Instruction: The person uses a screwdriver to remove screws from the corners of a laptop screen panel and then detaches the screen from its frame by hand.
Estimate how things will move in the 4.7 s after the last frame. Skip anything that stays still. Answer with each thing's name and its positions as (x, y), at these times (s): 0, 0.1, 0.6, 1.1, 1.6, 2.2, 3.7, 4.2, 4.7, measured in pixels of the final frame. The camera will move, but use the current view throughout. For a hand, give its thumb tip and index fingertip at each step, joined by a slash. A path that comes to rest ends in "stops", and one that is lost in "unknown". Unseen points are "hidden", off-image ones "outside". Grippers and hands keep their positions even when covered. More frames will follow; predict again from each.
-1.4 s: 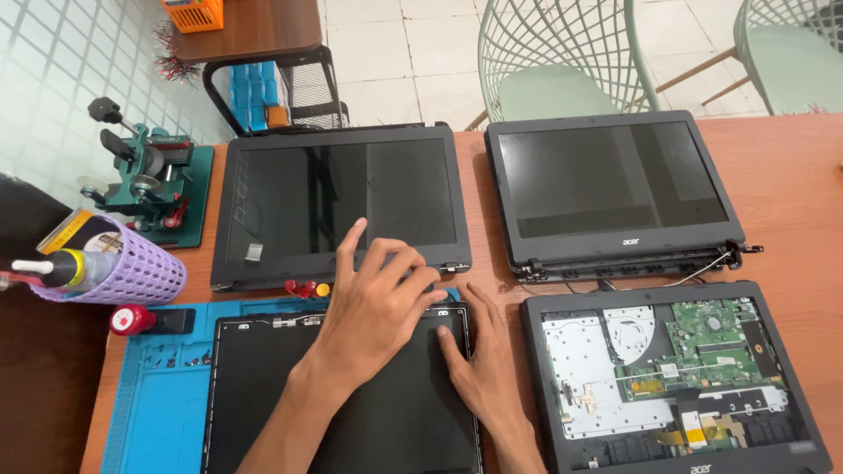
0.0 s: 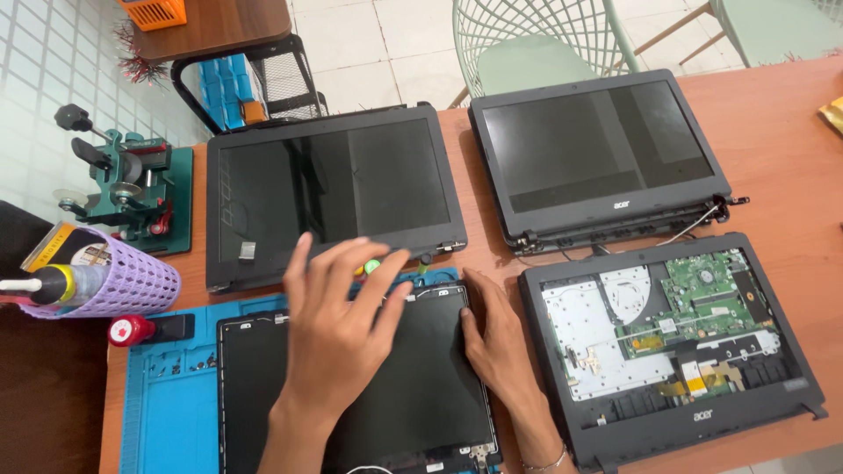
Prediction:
black laptop screen panel in bezel-less lid: (358, 388) (358, 388) (358, 388) (358, 388) (358, 388) (356, 392) (345, 384) (336, 382) (336, 382)
left hand: (406, 288)/(400, 257) (383, 308)/(383, 285) (432, 418)/(431, 403) outside/(491, 470) outside (246, 442)/(191, 421) (231, 430)/(193, 415) (292, 406)/(288, 405) (401, 317)/(396, 282)
right hand: (466, 311)/(470, 270) (468, 314)/(473, 272) (478, 357)/(480, 313) (505, 395)/(493, 350) (491, 399)/(494, 353) (491, 392)/(498, 342) (480, 380)/(489, 335) (473, 365)/(480, 328) (440, 322)/(447, 276)

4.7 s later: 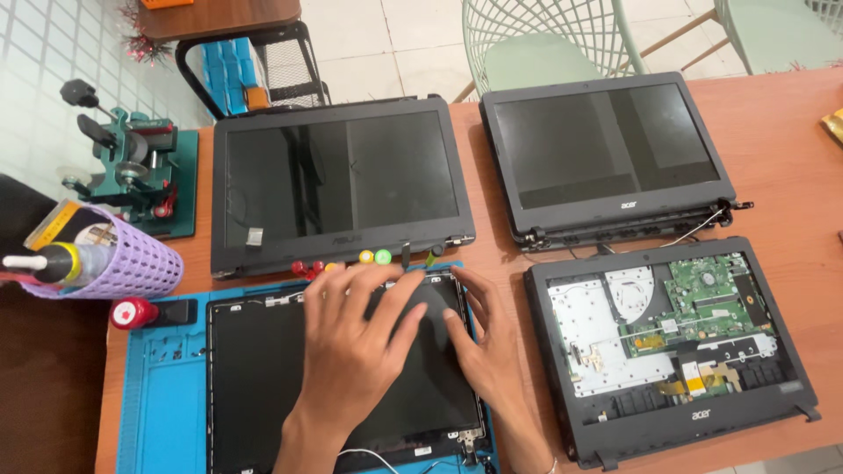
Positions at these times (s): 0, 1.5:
left hand: (417, 308)/(414, 274) (442, 240)/(434, 232)
right hand: (449, 317)/(458, 271) (476, 291)/(478, 254)

